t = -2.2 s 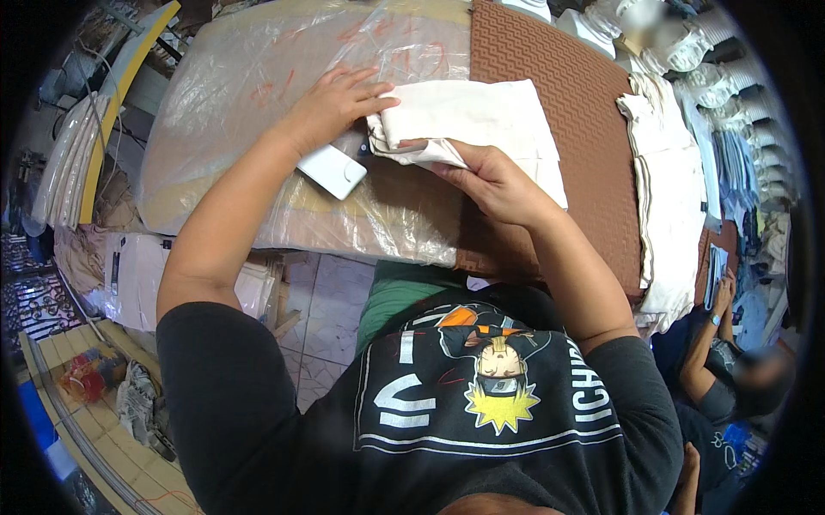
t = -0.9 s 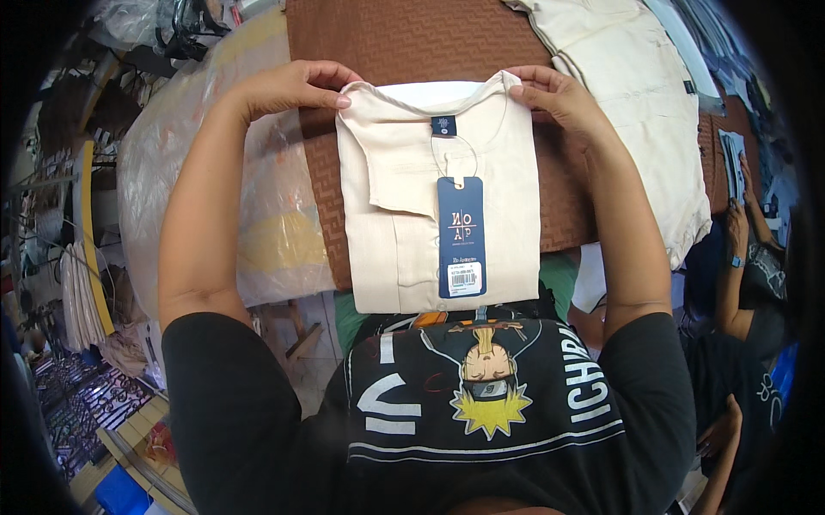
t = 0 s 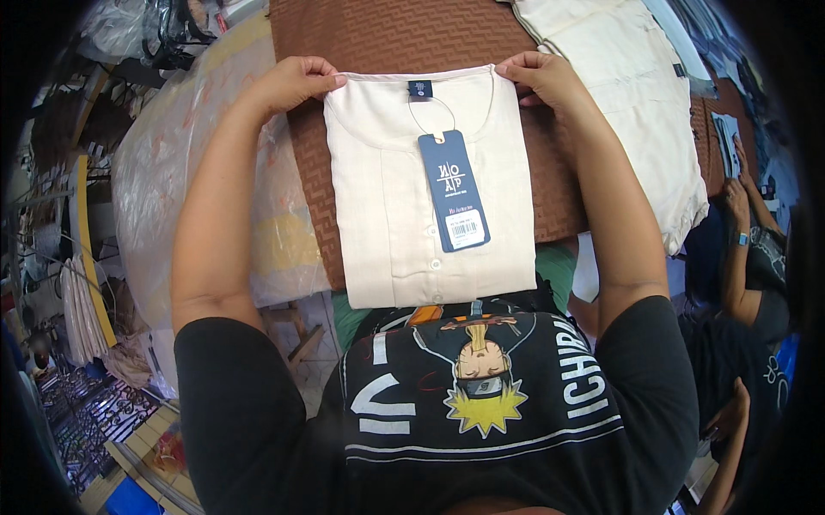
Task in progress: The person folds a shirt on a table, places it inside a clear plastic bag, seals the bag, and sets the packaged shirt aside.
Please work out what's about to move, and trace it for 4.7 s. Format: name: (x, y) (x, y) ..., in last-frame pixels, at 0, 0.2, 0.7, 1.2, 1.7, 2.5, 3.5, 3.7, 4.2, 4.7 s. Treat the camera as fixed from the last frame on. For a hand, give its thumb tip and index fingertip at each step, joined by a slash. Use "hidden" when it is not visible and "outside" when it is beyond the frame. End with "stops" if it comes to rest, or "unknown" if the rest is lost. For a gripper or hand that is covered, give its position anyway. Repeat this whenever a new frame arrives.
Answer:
left hand: (345, 82)/(338, 86) (360, 65)/(354, 65) (499, 86)/(488, 71) (502, 80)/(493, 71) (497, 46)/(487, 35) (322, 157)/(325, 165) (354, 114)/(355, 94) (418, 232)/(414, 195) (418, 239)/(412, 199) (418, 232)/(415, 195)
right hand: (499, 68)/(503, 72) (498, 68)/(502, 72) (514, 75)/(508, 68) (525, 158)/(529, 165) (516, 179)/(518, 193) (525, 171)/(532, 188) (495, 167)/(506, 136) (456, 240)/(473, 188) (466, 207)/(495, 175) (465, 183)/(493, 183)

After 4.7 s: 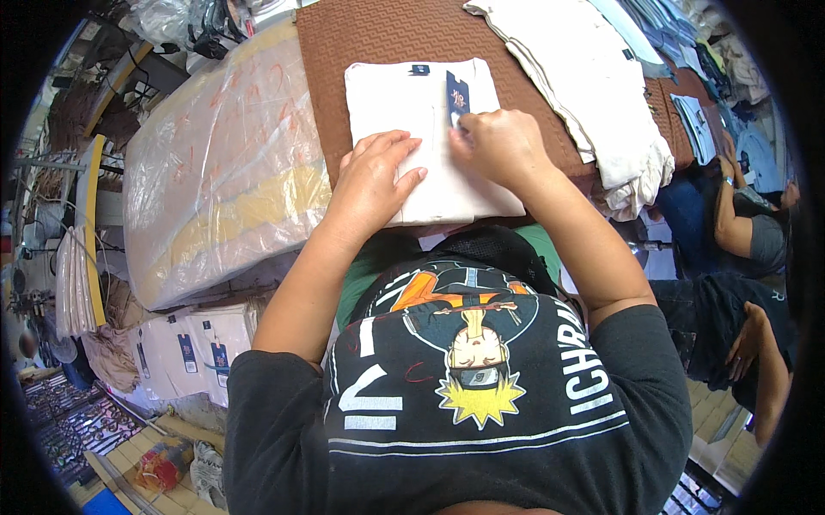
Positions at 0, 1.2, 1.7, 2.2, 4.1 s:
left hand: (418, 173)/(415, 144) (372, 206)/(374, 216) (451, 204)/(462, 209) (446, 203)/(455, 200) unknown
right hand: (454, 132)/(477, 136) (530, 119)/(530, 118) (423, 65)/(423, 58) (424, 76)/(424, 70) (766, 346)/(784, 269)

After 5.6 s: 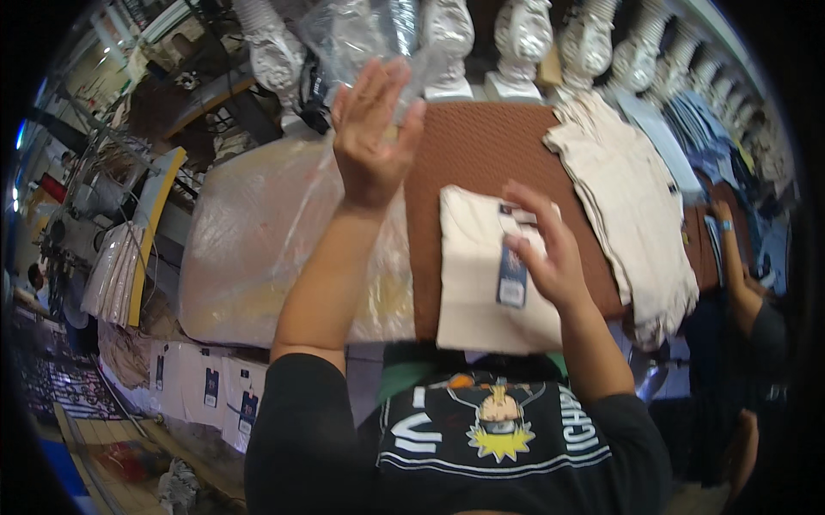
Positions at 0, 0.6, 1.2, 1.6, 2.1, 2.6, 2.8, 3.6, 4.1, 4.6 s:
clear plastic bag: (365, 45) (489, 237) (484, 229) (504, 255) (497, 260) (492, 244) (478, 226) (380, 175) (357, 201) (368, 226)
left hand: (413, 104)/(401, 71) (361, 186)/(424, 175) (359, 199)/(365, 192) (473, 201)/(463, 176) (522, 263)/(520, 255) (521, 260)/(517, 236) (497, 216)/(494, 210) (332, 197)/(337, 212) (298, 203)/(285, 209) (389, 272)/(399, 239)
right hand: (509, 234)/(515, 192) (590, 220)/(586, 226) (587, 223)/(585, 229) (584, 227)/(572, 230) (569, 258)/(565, 253) (570, 253)/(563, 239) (568, 236)/(559, 225) (450, 248)/(438, 240) (495, 217)/(488, 202) (563, 310)/(551, 323)

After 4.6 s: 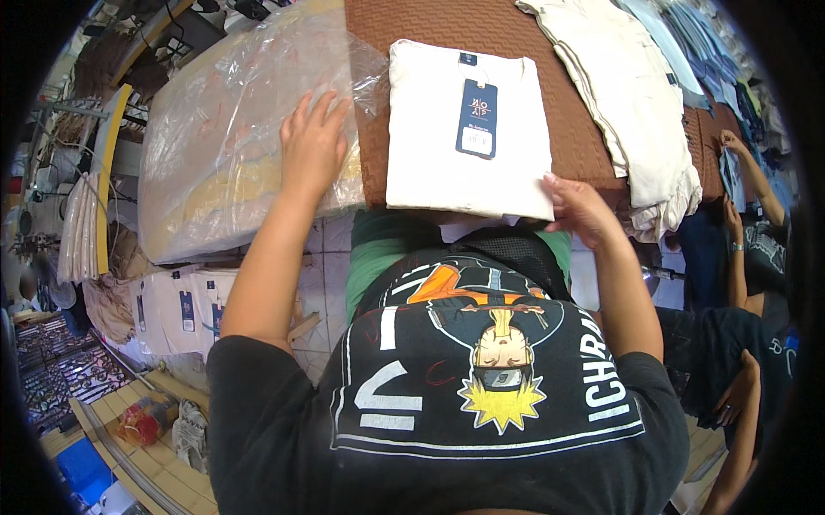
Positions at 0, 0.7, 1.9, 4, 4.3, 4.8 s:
folded cream shirt with blue tag: (468, 131) (431, 114) (385, 125) (417, 84) (408, 88) (399, 87)
clear plastic bag: (309, 90) (289, 89) (249, 49) (261, 98) (263, 109) (256, 119)
left hand: (339, 137)/(345, 99) (342, 63)/(351, 64) (280, 60)/(286, 27) (353, 102)/(339, 67) (304, 148)/(280, 112) (318, 131)/(310, 123)
right hand: (546, 174)/(533, 192) (422, 167)/(397, 180) (251, 44)/(246, 19) (344, 132)/(330, 99) (353, 134)/(327, 94) (362, 125)/(338, 107)

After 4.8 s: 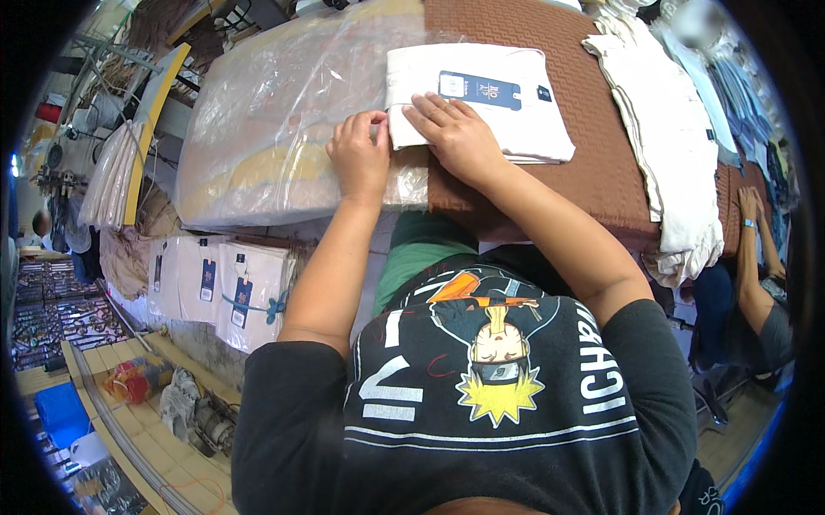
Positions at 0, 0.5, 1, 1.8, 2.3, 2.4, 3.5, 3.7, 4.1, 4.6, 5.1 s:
folded cream shirt with blue tag: (481, 103) (470, 95) (475, 94) (467, 87) (472, 96) (470, 95) (383, 81) (358, 73) (337, 61) (396, 112) (347, 78)
clear plastic bag: (329, 103) (327, 100) (327, 97) (333, 98) (362, 85) (360, 83) (326, 68) (317, 65) (325, 61) (399, 117) (373, 95)
left hand: (386, 128)/(380, 119) (379, 123)/(372, 120) (387, 125)/(383, 121) (394, 139)/(389, 128) (453, 71)/(433, 51) (450, 71)/(434, 58) (427, 72)/(427, 56) (413, 72)/(414, 55) (404, 74)/(410, 56) (482, 157)/(486, 131) (471, 147)/(474, 117)
right hand: (432, 131)/(412, 109) (411, 107)/(400, 83) (414, 102)/(408, 76) (456, 153)/(452, 122) (533, 94)/(538, 97) (530, 95)/(535, 98) (437, 106)/(436, 98) (409, 96)/(409, 90) (389, 77)/(381, 82) (453, 144)/(431, 143) unknown

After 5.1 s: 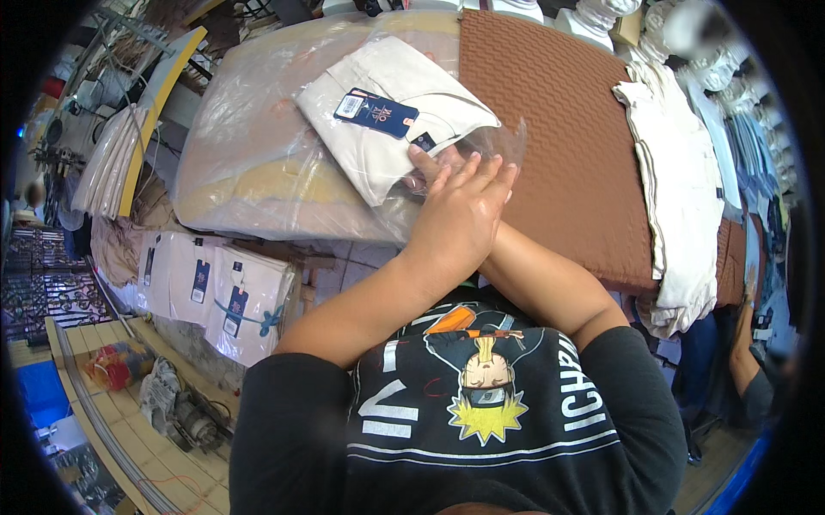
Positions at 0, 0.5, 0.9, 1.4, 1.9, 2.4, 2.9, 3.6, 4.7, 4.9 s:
folded cream shirt with blue tag: (391, 113) (394, 119) (397, 122) (397, 126) (399, 129) (412, 149) (578, 89) (605, 89) (578, 136) (576, 144)
clear plastic bag: (406, 126) (417, 142) (424, 152) (429, 158) (437, 162) (439, 165) (581, 83) (610, 79) (560, 175) (559, 179)
left hand: (500, 199)/(508, 167) (478, 144)/(463, 91) (431, 137)/(430, 106) (455, 196)/(457, 156) (466, 131)/(489, 108) (445, 136)/(463, 119) outside outside (496, 187)/(510, 167) (488, 182)/(500, 166)

